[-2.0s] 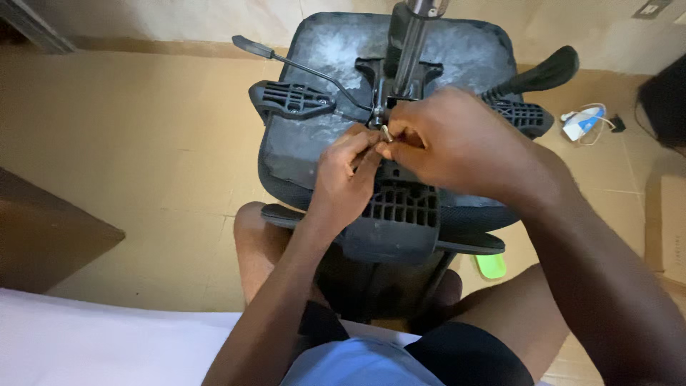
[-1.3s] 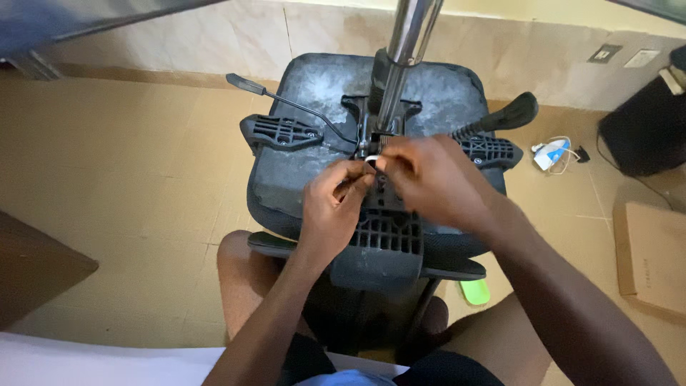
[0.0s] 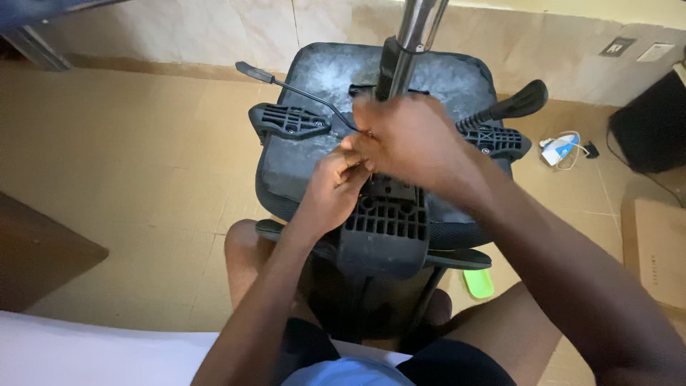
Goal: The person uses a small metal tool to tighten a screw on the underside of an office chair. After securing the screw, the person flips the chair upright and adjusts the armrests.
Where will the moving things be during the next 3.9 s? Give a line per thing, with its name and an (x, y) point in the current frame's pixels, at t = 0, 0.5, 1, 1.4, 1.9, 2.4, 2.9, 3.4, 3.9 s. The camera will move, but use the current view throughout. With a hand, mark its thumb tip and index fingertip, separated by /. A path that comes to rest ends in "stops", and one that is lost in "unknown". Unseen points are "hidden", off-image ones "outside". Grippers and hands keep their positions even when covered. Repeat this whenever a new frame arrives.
silver L-shaped hex key: (376, 147) (373, 149) (410, 158) (411, 158) (409, 157) (409, 156) (416, 150) stops
left hand: (371, 165)/(370, 171) (376, 169)/(379, 157) (417, 148)/(415, 144) (420, 150)/(414, 144) (415, 152)/(412, 145) (412, 154)/(414, 147) (417, 163)/(414, 155) (414, 163)/(409, 165) (420, 170)/(417, 167)
right hand: (355, 140)/(377, 133) (370, 140)/(369, 144) (415, 135)/(415, 125) (419, 138)/(421, 124) (415, 141)/(416, 129) (412, 142)/(414, 131) (423, 139)/(459, 152) (398, 129)/(405, 128) (406, 120)/(423, 147)

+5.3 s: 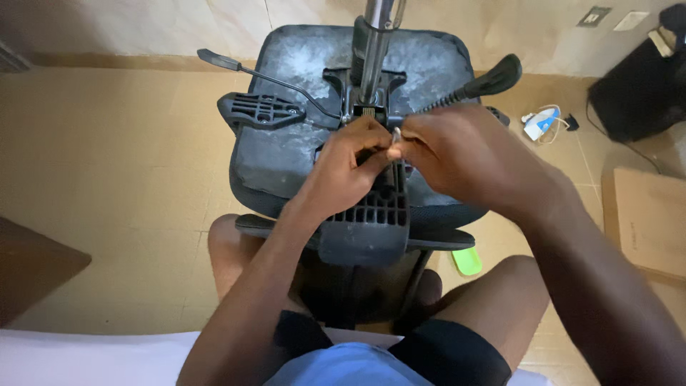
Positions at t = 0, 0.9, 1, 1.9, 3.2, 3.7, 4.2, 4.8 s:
silver L-shaped hex key: (397, 137) (394, 143) (395, 142) (400, 133) (402, 133) (388, 126) (399, 138) (402, 134)
right hand: (398, 153)/(417, 149) (398, 144)/(401, 144) (383, 131)/(403, 132) (420, 140)/(415, 134) (391, 94)/(391, 87) (396, 132)/(403, 126) (405, 134)/(417, 150) (403, 116)/(415, 136)

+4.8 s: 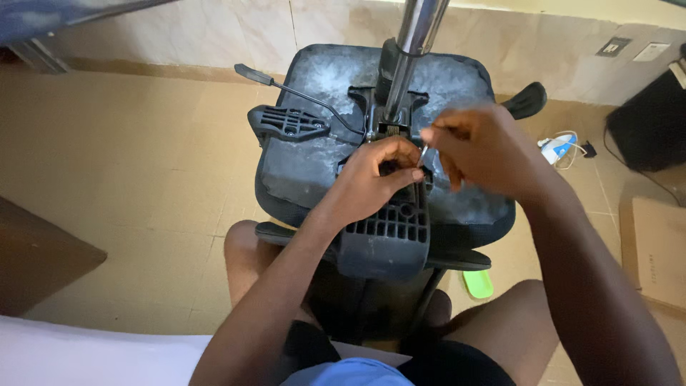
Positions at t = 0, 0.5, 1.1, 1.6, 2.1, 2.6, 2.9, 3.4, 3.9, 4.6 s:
right hand: (426, 137)/(437, 156) (406, 137)/(428, 145) (440, 156)/(410, 116) (415, 179)/(423, 169) (435, 142)/(450, 166) (413, 130)/(417, 126) (443, 163)/(448, 179) (418, 127)/(425, 120) (433, 156)/(444, 158) (430, 149)/(439, 160)

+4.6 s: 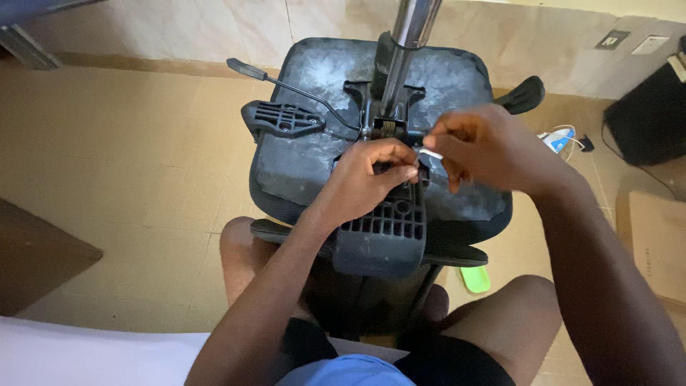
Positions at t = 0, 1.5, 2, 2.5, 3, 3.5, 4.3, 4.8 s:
silver L-shaped hex key: (426, 153) (408, 170) (413, 164) (408, 178) (408, 178) (409, 164) (392, 143) (387, 149)
left hand: (414, 173)/(416, 167) (364, 196)/(364, 176) (365, 195)/(362, 173) (365, 195)/(362, 172) (366, 194)/(362, 170) (361, 189)/(362, 171) (383, 176)/(379, 158) (382, 175)/(380, 162)
right hand: (425, 143)/(434, 154) (390, 142)/(402, 127) (424, 144)/(421, 153) (394, 164)/(418, 165) (397, 123)/(421, 142) (412, 154)/(403, 136) (400, 128)/(396, 116) (398, 142)/(385, 133)

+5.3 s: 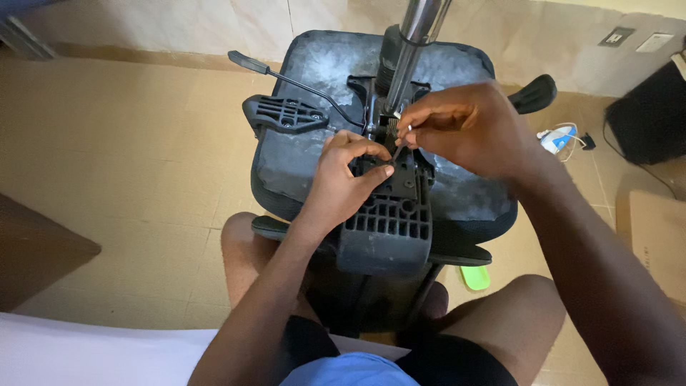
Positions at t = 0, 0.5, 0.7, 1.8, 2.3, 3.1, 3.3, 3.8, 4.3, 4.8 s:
silver L-shaped hex key: (401, 146) (399, 145) (398, 140) (402, 129) (408, 133) (406, 133) (403, 137) (405, 134) (401, 145) (405, 138)
left hand: (389, 172)/(386, 160) (399, 170)/(389, 156) (395, 161)/(391, 151) (403, 153)/(401, 147) (400, 143)/(402, 137) (401, 149)/(406, 143) (401, 150)/(404, 141) (404, 149)/(397, 145) (406, 154)/(401, 150) (403, 153)/(401, 144)
right hand: (419, 137)/(405, 126) (400, 134)/(396, 127) (403, 140)/(401, 128) (417, 112)/(394, 102) (422, 152)/(419, 143) (422, 152)/(423, 155) (413, 138)/(393, 127) (410, 153)/(438, 162) (406, 140)/(441, 161) (416, 126)/(447, 138)

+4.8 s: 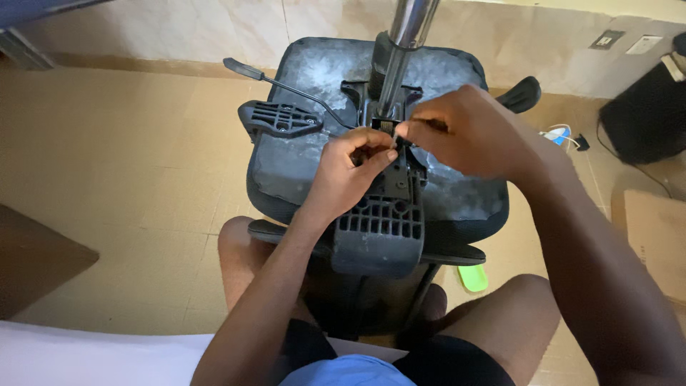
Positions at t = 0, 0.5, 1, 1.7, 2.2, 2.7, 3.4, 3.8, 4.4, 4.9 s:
right hand: (404, 129)/(435, 140) (395, 126)/(390, 130) (396, 138)/(421, 146) (399, 139)/(424, 146) (400, 141)/(390, 125) (411, 146)/(402, 125) (417, 142)/(410, 137) (413, 134)/(396, 121) (398, 146)/(384, 133) (401, 155)/(420, 160)

